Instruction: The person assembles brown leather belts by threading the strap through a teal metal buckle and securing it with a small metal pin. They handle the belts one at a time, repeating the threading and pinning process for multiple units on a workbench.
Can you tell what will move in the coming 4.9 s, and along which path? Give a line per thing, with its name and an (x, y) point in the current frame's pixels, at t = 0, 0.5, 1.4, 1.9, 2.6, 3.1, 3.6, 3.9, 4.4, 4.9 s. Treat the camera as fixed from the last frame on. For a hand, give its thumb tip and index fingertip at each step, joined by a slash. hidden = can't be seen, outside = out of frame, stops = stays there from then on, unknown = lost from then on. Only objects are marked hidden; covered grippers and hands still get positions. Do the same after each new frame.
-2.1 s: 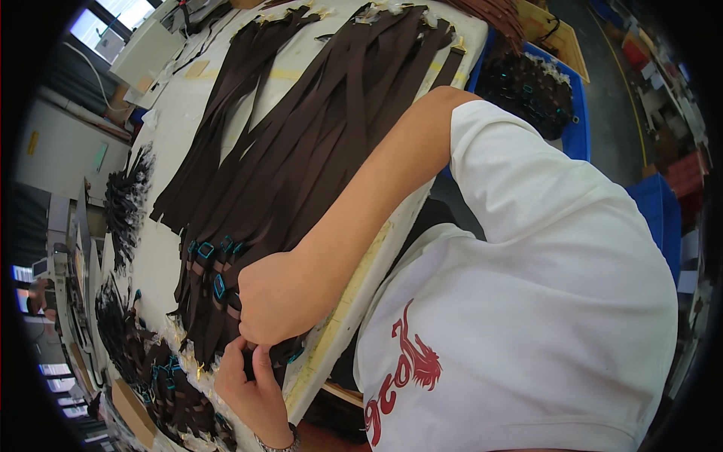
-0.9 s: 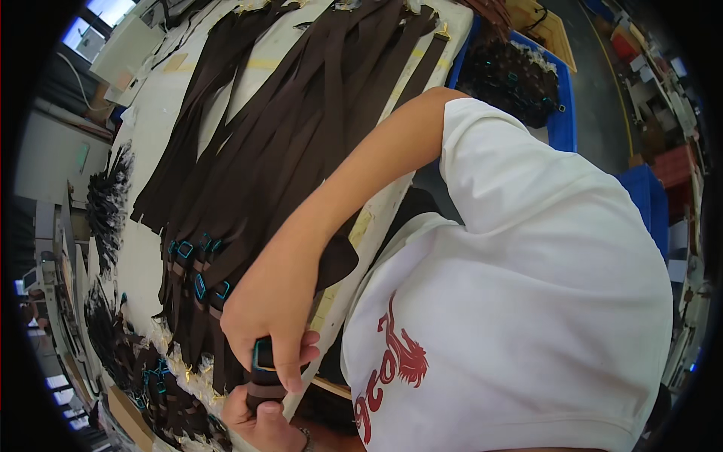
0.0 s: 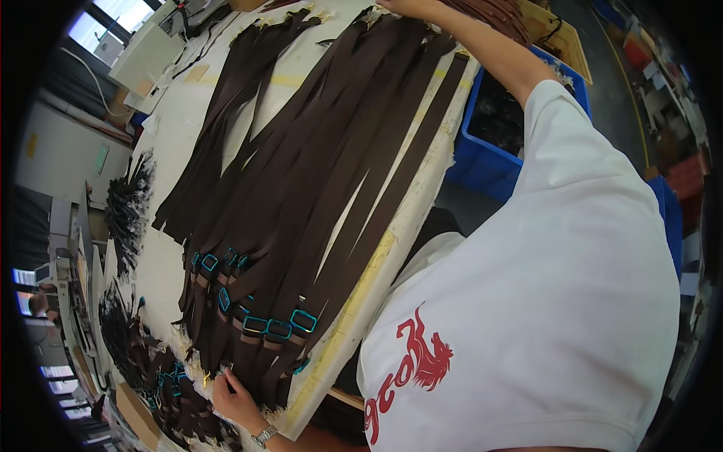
long brown strap: hidden hidden (220, 127) (222, 116) (206, 195) (251, 197) (272, 209) (297, 224) (341, 214) (349, 224)
left hand: (223, 374)/(227, 386) (247, 330)/(221, 312) (251, 326)/(224, 311) (246, 322)/(223, 309) (119, 331)/(118, 313) (200, 374)/(201, 350) (248, 328)/(258, 318) (195, 402)/(187, 403) (194, 399)/(186, 399) unknown
right hand: (366, 3)/outside (268, 285)/(241, 283) (217, 127)/(216, 119) (220, 118)/(217, 109) (244, 174)/(246, 162) (353, 42)/(342, 33) (206, 343)/(226, 333) (266, 367)/(290, 365) (295, 370)/(316, 371) (296, 369)/(319, 371)

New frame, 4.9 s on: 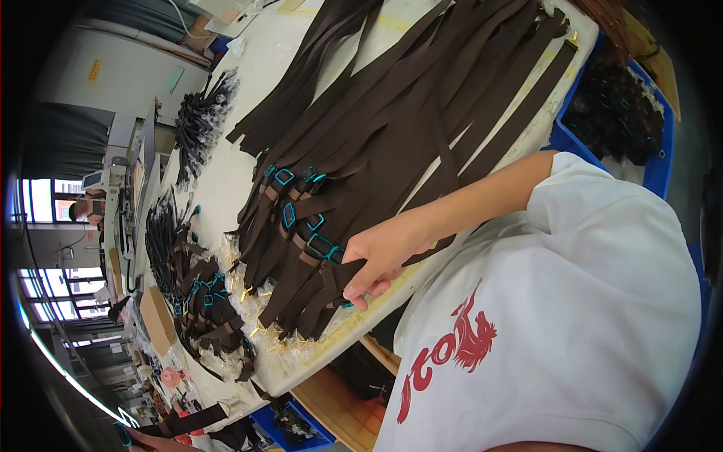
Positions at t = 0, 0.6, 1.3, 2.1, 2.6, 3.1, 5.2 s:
long brown strap: (446, 167) (448, 184) (450, 194) (465, 181) (482, 186) (485, 200) (508, 206)
teal buckle on short brown strap: (164, 428) (330, 327) (353, 323) (362, 316) (362, 320) (397, 325) (400, 331)
left hand: (128, 433)/(130, 431) (330, 340)/(315, 319) (356, 332)/(329, 307) (369, 321)/(338, 298) (373, 327)/(340, 298) (404, 338)/(381, 307) (415, 339)/(389, 309)
right hand: (349, 300)/(370, 308) (337, 307)/(355, 324) (359, 316)/(367, 309) (364, 244)/(377, 289) (384, 300)/(395, 310) (410, 323)/(428, 328) (415, 321)/(412, 317)

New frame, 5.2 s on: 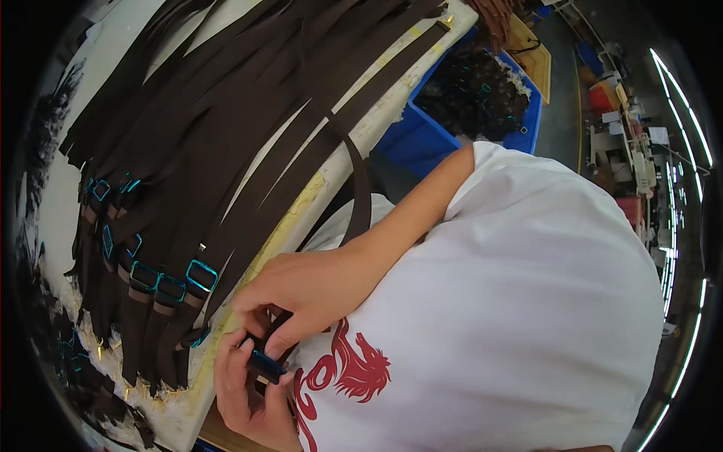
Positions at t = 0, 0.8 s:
long brown strap: (361, 190) (313, 211)
teal buckle on short brown strap: (264, 364) (237, 373)
left hand: (286, 368)/(242, 340) (200, 441)/(204, 417)
right hand: (277, 349)/(273, 343) (263, 388)/(248, 361)

